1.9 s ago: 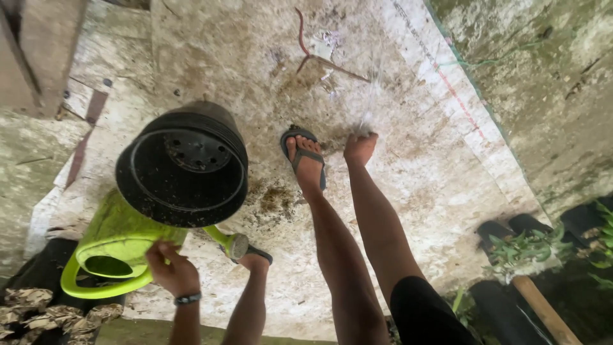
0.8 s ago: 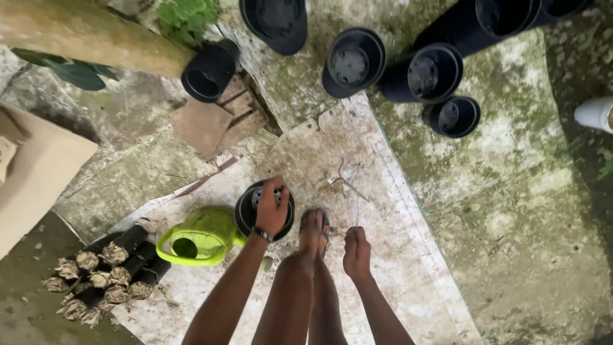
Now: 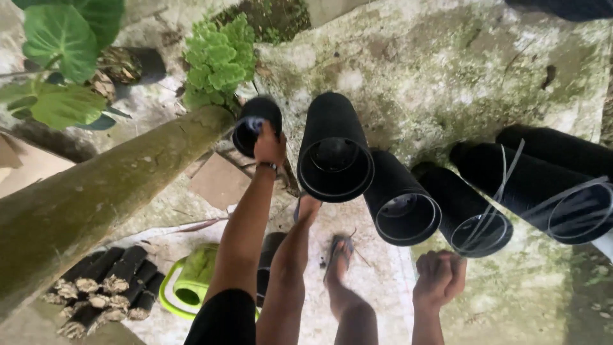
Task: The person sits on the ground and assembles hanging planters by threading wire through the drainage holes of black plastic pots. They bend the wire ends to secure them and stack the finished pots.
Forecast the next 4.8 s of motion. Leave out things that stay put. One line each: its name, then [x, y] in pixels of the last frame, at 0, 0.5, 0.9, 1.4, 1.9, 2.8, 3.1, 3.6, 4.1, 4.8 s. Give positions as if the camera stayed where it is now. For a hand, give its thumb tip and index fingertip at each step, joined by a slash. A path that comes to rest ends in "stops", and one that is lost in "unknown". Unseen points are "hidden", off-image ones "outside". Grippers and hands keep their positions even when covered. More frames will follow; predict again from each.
tall stack of wide black pots: [334, 149] [334, 149] [355, 134] [368, 96] outside outside outside outside stops
medium stack of black pots: [400, 198] [400, 198] [400, 198] [386, 188] [409, 172] [525, 100] [511, 101] [516, 106] [526, 106] [543, 98]
short stack of small black pots: [257, 125] [251, 118] [251, 118] [251, 118] [251, 118] [251, 118] [251, 118] [253, 119] [238, 115] [301, 5]
bunch of thin metal wires: [498, 206] [437, 170] [445, 158] [424, 170] [463, 179] [558, 134] [560, 134] [565, 137] [570, 153] [594, 143]
left hand: [287, 125]/[270, 112] [285, 159]/[277, 135] [312, 137]/[331, 104] [324, 69]/[366, 59] outside outside outside [271, 136]/[242, 120] [261, 121]/[242, 123] outside
right hand: [444, 261]/[438, 258] [415, 210]/[414, 215] [407, 205]/[433, 197] [406, 197]/[412, 186] [421, 196]/[426, 191] [526, 125]/[511, 141] [512, 134]/[509, 139] [526, 135]/[532, 145] [539, 145]/[551, 145] [573, 138]/[582, 136]

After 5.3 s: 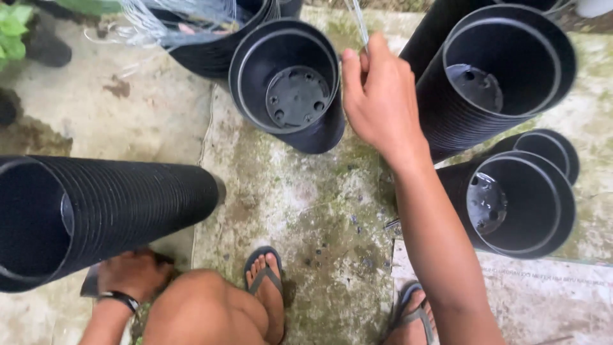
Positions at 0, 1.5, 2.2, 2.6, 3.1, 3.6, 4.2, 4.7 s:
short stack of small black pots: [110, 276] [125, 231] stops
bunch of thin metal wires: [359, 24] [517, 130] [522, 154] [514, 167] [507, 174] [442, 211] [413, 213] [396, 213]
single black plastic pot: [285, 77] [285, 77] [300, 58] [287, 67] [271, 96] stops
left hand: [168, 268]/[145, 254] [306, 112]/[271, 61] [288, 107]/[310, 80] [304, 117]/[306, 79] [353, 158]/[349, 128] [413, 218]/[414, 206] [345, 262]/[344, 256] [345, 269]/[355, 260]
right hand: [346, 49]/[366, 61] [509, 168]/[493, 196] [517, 199]/[498, 221] [513, 204]/[495, 227] [495, 215]/[470, 237] [434, 244]/[414, 255] [412, 255]/[408, 267] [395, 244]/[404, 237]

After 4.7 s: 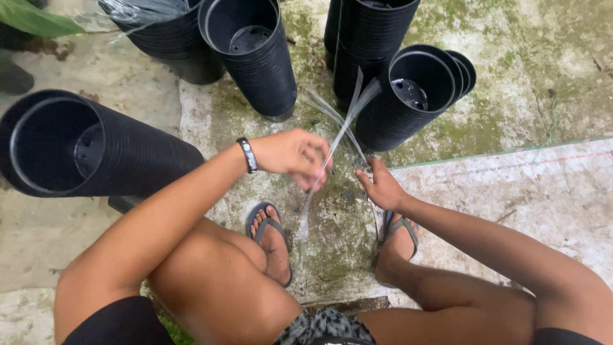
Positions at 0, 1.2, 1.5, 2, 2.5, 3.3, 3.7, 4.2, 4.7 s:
bunch of thin metal wires: [352, 139] [332, 188] stops
looped wire hanger: [328, 158] [342, 51] [331, 24] [293, 12] [277, 40] [279, 48] [307, 56] [368, 111] [374, 108]
left hand: [321, 171]/[328, 168] [354, 77]/[361, 72] [342, 50]/[352, 42] outside outside outside [297, 16]/[299, 21] [365, 117]/[363, 112] [368, 113]/[368, 107]
right hand: [360, 168]/[366, 164] [374, 91]/[372, 105] [386, 77]/[380, 97] [357, 92]/[361, 111] [369, 148]/[379, 156] [379, 151]/[385, 164] [365, 136]/[356, 122] [378, 124]/[375, 114] [392, 111]/[393, 108]

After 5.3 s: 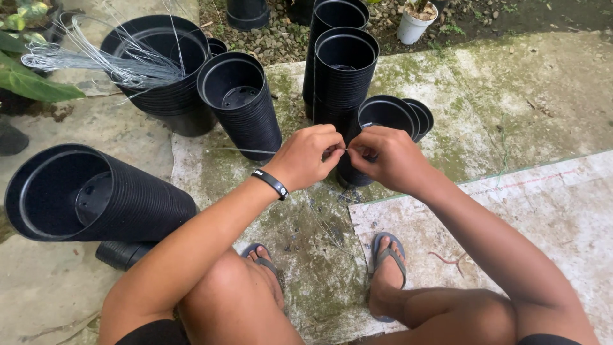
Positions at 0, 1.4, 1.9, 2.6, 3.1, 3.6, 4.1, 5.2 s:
looped wire hanger: [345, 149] [337, 161] [345, 142] [341, 148] [345, 140] [340, 132] [336, 130] [335, 127]
left hand: [340, 152]/[338, 150] [332, 165]/[327, 161] [342, 140]/[340, 137] [335, 149]/[331, 144] [343, 145]/[340, 146] [336, 136]/[337, 135] [333, 133]/[333, 132] [330, 133]/[331, 134]
right hand: [352, 154]/[353, 150] [347, 174]/[344, 162] [351, 149]/[349, 150] [346, 153]/[349, 151] [350, 154]/[352, 156] [341, 169]/[342, 173] [338, 168]/[342, 172] [367, 150]/[373, 153]

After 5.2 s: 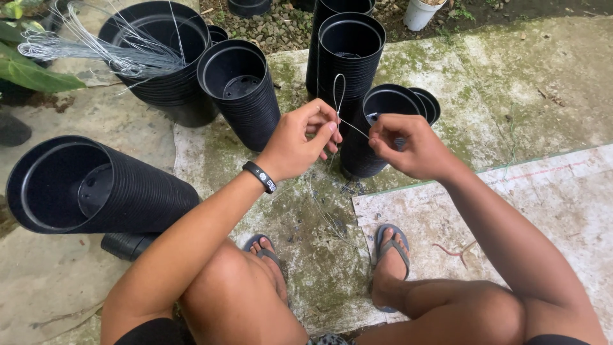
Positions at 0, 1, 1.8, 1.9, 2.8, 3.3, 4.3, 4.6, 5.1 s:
looped wire hanger: [339, 119] [316, 98] [254, 82] [254, 87] [309, 89] [446, 104] [444, 123] [427, 124] [424, 120]
left hand: [334, 125]/[335, 125] [315, 96]/[314, 96] [232, 69]/[239, 69] [225, 70]/[234, 68] [275, 55]/[277, 55] [434, 107]/[441, 101] [284, 101]/[277, 81] [247, 106]/[244, 105] [251, 100]/[249, 99]
right hand: [372, 142]/[378, 145] [329, 139]/[336, 145] [348, 178]/[334, 173] [350, 180]/[332, 157] [374, 203]/[374, 175] [422, 119]/[430, 116] [467, 104]/[462, 117] [443, 110]/[441, 123] [430, 106]/[429, 118]

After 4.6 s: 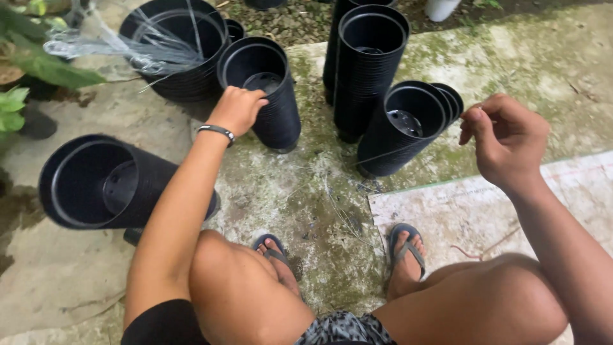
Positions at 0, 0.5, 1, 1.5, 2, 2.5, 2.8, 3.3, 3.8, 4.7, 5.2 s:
looped wire hanger: [455, 123] [451, 118] [444, 110] [454, 107] [417, 123] [419, 119] [409, 118] [417, 130] [428, 112] [423, 121] [432, 119]
single black plastic pot: [253, 67] [253, 66] [242, 43] [303, 83] [337, 132] [353, 102] [353, 101] [345, 91] [259, 31] [249, 67] [249, 67]
left hand: [265, 102]/[262, 100] [269, 96]/[267, 95] [266, 65]/[261, 54] [265, 77]/[261, 63] [283, 96]/[282, 97] [298, 76]/[306, 46] [327, 133]/[314, 51] [320, 153]/[300, 45] [285, 78]/[206, 26] [243, 199]/[221, 159] [395, 147]/[403, 145]
right hand: [473, 109]/[470, 122] [459, 103]/[457, 117] [453, 99]/[451, 112] [455, 103]/[449, 115] [425, 103]/[416, 118] [426, 100]/[414, 113] [411, 115]/[406, 126] [420, 133]/[418, 144] [428, 108]/[426, 117] [430, 118]/[422, 122] [438, 110]/[432, 112]

